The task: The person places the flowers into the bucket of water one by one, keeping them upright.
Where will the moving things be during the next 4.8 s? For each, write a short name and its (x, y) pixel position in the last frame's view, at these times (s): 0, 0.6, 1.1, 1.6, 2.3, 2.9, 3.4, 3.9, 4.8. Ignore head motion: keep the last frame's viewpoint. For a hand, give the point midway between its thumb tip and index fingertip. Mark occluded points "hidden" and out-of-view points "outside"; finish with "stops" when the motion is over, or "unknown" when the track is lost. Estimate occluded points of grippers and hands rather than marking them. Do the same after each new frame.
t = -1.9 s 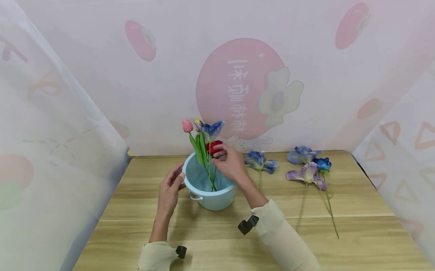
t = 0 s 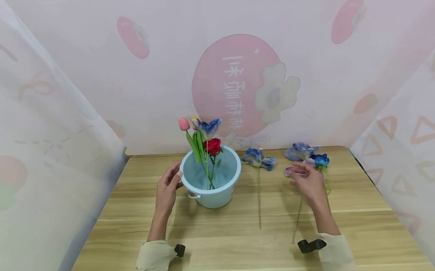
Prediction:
purple iris flower: (307, 166) (307, 166) (307, 166) (301, 171) (293, 149) (274, 119) (262, 110) (248, 101) hidden
right hand: (282, 167) (294, 173) (296, 183) (291, 189) (284, 169) (267, 146) (255, 136) (243, 128) unknown

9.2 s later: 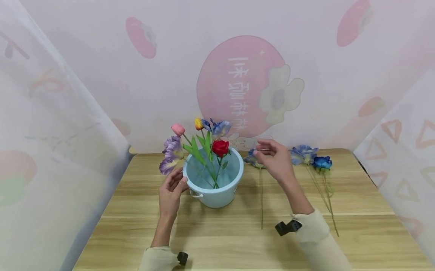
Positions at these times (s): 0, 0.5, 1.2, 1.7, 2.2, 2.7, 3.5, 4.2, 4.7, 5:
blue iris flower: (303, 155) (303, 155) (303, 155) (303, 155) (303, 155) (301, 155) (305, 153) (298, 133) (283, 117) (272, 110)
right hand: (247, 146) (281, 151) (310, 164) (318, 172) (309, 171) (303, 175) (304, 174) (293, 160) (274, 148) (263, 142)

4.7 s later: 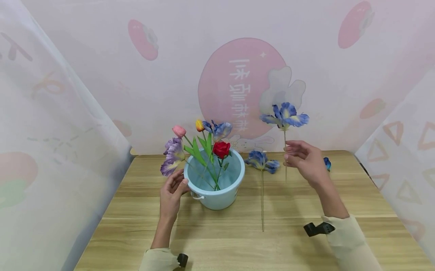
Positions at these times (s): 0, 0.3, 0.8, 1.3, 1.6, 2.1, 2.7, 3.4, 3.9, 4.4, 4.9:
blue iris flower: (285, 118) (274, 111) (254, 105) (236, 104) (225, 104) (210, 113) (198, 119) (198, 127) (198, 132) stops
right hand: (276, 149) (264, 143) (244, 139) (227, 138) (219, 138) (206, 144) (197, 147) (198, 155) (198, 159) (228, 152) (260, 157)

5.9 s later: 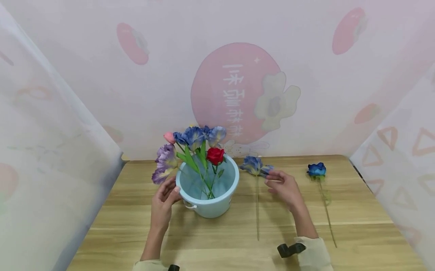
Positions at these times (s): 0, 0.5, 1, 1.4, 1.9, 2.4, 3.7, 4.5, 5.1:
blue iris flower: (256, 167) (256, 167) (256, 167) (256, 166) (255, 159) (262, 147) (234, 105) (192, 96) (171, 124)
right hand: (258, 175) (257, 179) (254, 183) (251, 185) (251, 183) (254, 173) (227, 141) (193, 135) (177, 151)

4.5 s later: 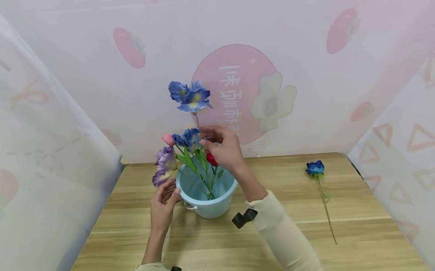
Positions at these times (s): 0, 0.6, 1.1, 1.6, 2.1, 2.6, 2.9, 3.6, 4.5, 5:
blue iris flower: (190, 98) (170, 125) (169, 141) stops
right hand: (192, 136) (177, 152) (179, 166) (180, 170) (192, 167) (234, 161) (260, 163) (310, 175) (313, 189) (311, 190)

